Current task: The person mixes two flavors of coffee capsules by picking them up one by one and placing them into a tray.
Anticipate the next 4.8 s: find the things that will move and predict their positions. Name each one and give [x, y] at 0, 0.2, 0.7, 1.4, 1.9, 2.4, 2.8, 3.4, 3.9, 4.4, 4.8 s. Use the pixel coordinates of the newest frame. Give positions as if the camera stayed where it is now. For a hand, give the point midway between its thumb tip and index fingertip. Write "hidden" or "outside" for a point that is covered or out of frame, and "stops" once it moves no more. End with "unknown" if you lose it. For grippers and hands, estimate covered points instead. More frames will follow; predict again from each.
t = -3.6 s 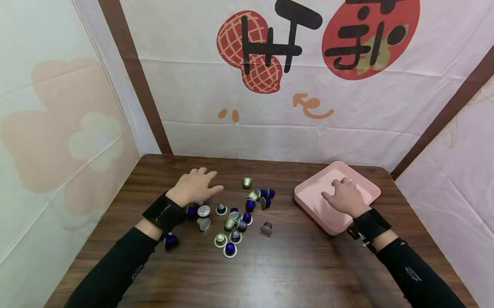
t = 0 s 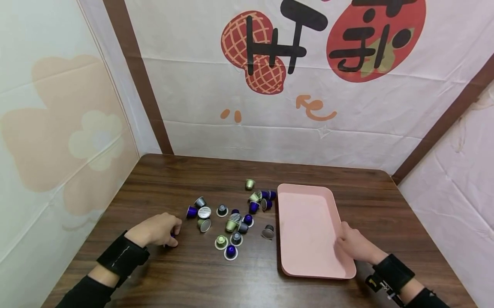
blue coffee capsule: [171, 236] [172, 235] [181, 220] [244, 206] [275, 205] [294, 208] [289, 210] stops
left hand: [167, 240] [167, 240] [177, 224] [239, 211] [268, 210] [286, 210] [286, 200] [224, 194] [199, 198] stops

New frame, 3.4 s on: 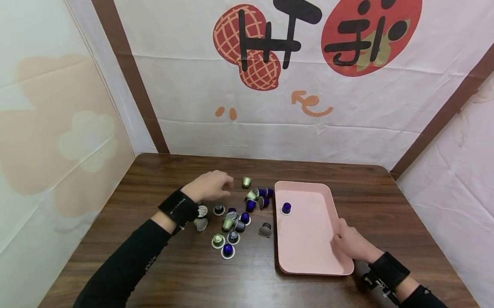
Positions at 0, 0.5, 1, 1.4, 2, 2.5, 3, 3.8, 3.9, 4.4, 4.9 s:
gray-blue coffee capsule: hidden hidden [200, 199] [201, 198] [206, 193] [240, 197] [266, 205] [304, 227] [307, 228] [316, 225] [315, 216]
left hand: [220, 193] [195, 197] [193, 200] [194, 198] [199, 195] [233, 200] [260, 207] [292, 226] [295, 228] [307, 224] [277, 212]

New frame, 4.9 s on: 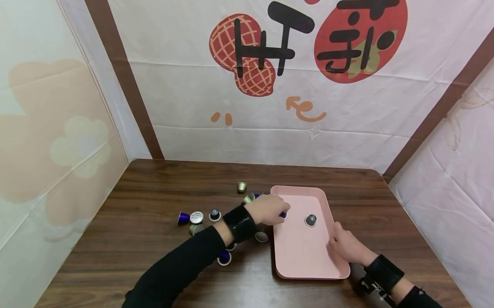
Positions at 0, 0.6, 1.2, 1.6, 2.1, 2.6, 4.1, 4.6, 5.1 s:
blue coffee capsule: [184, 218] [184, 218] [185, 219] [185, 216] [189, 210] [207, 200] [316, 234] [322, 242] [322, 242]
left hand: [273, 216] [202, 204] [180, 219] [177, 215] [183, 209] [200, 203] [301, 235] [292, 223] [248, 191]

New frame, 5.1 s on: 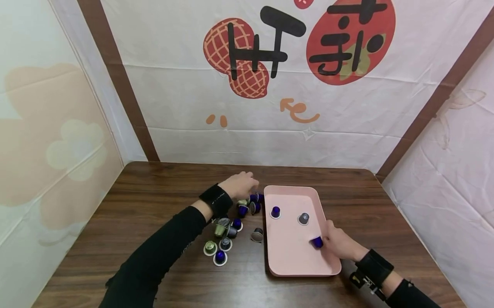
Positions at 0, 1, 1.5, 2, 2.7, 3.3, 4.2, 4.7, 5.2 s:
light green coffee capsule: [238, 189] [239, 189] [249, 189] [260, 190] [302, 204] [299, 212] stops
left hand: [243, 192] [229, 189] [226, 189] [253, 192] [291, 207] [288, 203] [199, 203] [186, 216] [180, 217]

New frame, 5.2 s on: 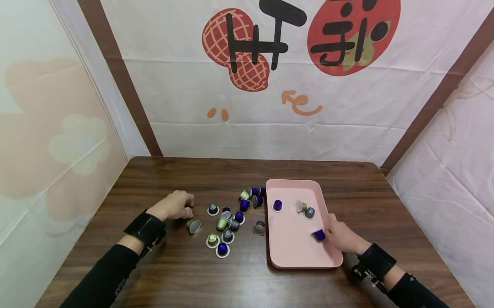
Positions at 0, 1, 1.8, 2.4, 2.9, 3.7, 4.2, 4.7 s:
blue coffee capsule: [188, 209] [231, 216] [283, 247] [279, 255] stops
light green coffee capsule: [193, 226] [193, 226] [193, 226] [193, 226] [193, 226] [194, 226] [195, 225] [216, 215]
left hand: [183, 211] [226, 216] [274, 250] [268, 240] [209, 220] [190, 224] [190, 221] [210, 213]

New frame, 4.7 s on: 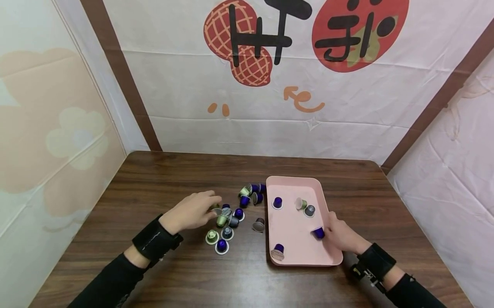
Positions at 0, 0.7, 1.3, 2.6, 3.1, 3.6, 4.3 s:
light green coffee capsule: [215, 211] [266, 217] [283, 223] [275, 232] stops
dark teal coffee capsule: [213, 205] [213, 205] [213, 205] [213, 205] [213, 208] [215, 203] [253, 208]
left hand: [210, 210] [258, 217] [275, 223] [211, 204] [207, 209] [208, 204] [245, 210]

